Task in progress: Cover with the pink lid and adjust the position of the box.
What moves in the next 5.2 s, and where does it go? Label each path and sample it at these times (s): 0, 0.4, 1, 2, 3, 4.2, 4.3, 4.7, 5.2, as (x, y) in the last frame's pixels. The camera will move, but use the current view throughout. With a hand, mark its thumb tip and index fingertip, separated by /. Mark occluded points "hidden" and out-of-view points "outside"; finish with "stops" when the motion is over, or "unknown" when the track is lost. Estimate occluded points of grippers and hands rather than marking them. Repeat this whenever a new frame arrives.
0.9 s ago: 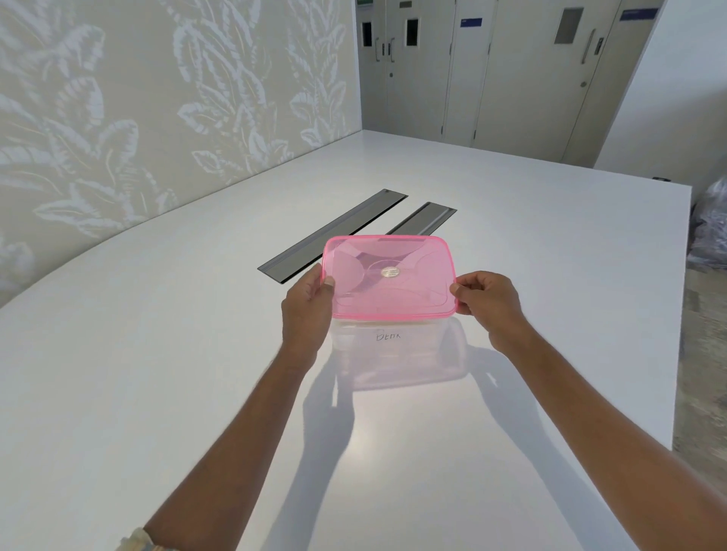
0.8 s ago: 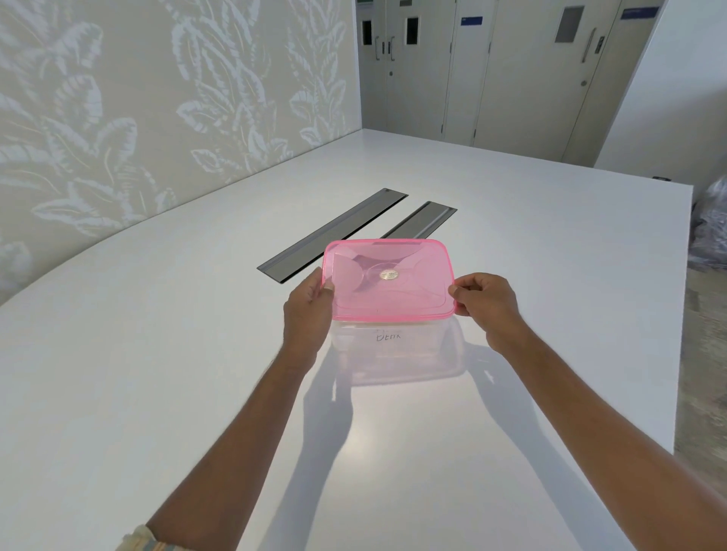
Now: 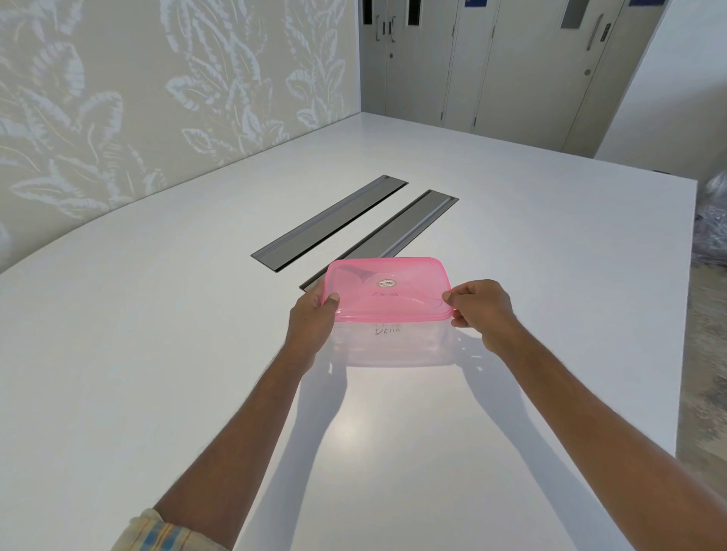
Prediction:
left hand: (333, 296)/(343, 273) (333, 298)/(327, 277) (335, 329)/(336, 289) (333, 328)/(336, 294) (331, 297)/(328, 328) (325, 269)/(314, 278) (332, 260)/(322, 257) (342, 262)/(338, 264) (343, 249)/(338, 267)
right hand: (449, 296)/(452, 302) (447, 296)/(456, 292) (454, 324)/(442, 300) (452, 325)/(446, 309) (453, 325)/(446, 309) (422, 268)/(446, 259) (411, 258)/(434, 249) (420, 243)/(428, 260) (427, 251)/(430, 243)

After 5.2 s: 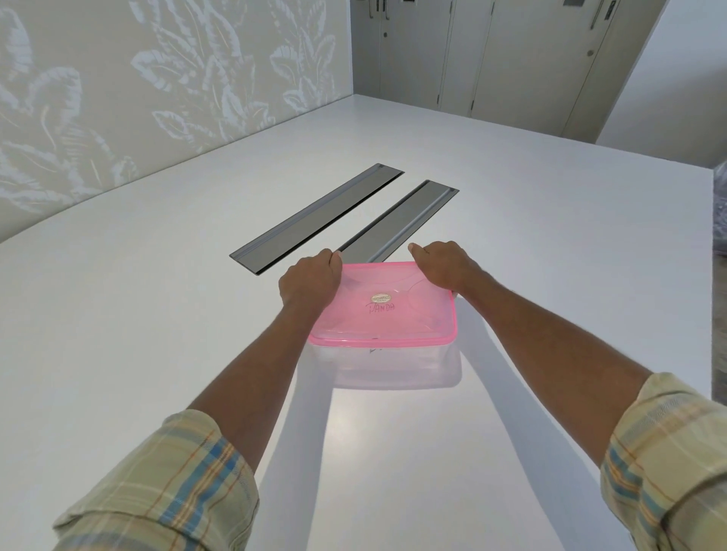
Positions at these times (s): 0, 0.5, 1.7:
left hand: (330, 252)/(325, 272) (321, 255)/(314, 278) (316, 300)/(303, 350)
right hand: (426, 253)/(429, 243) (410, 249)/(426, 273) (428, 296)/(463, 336)

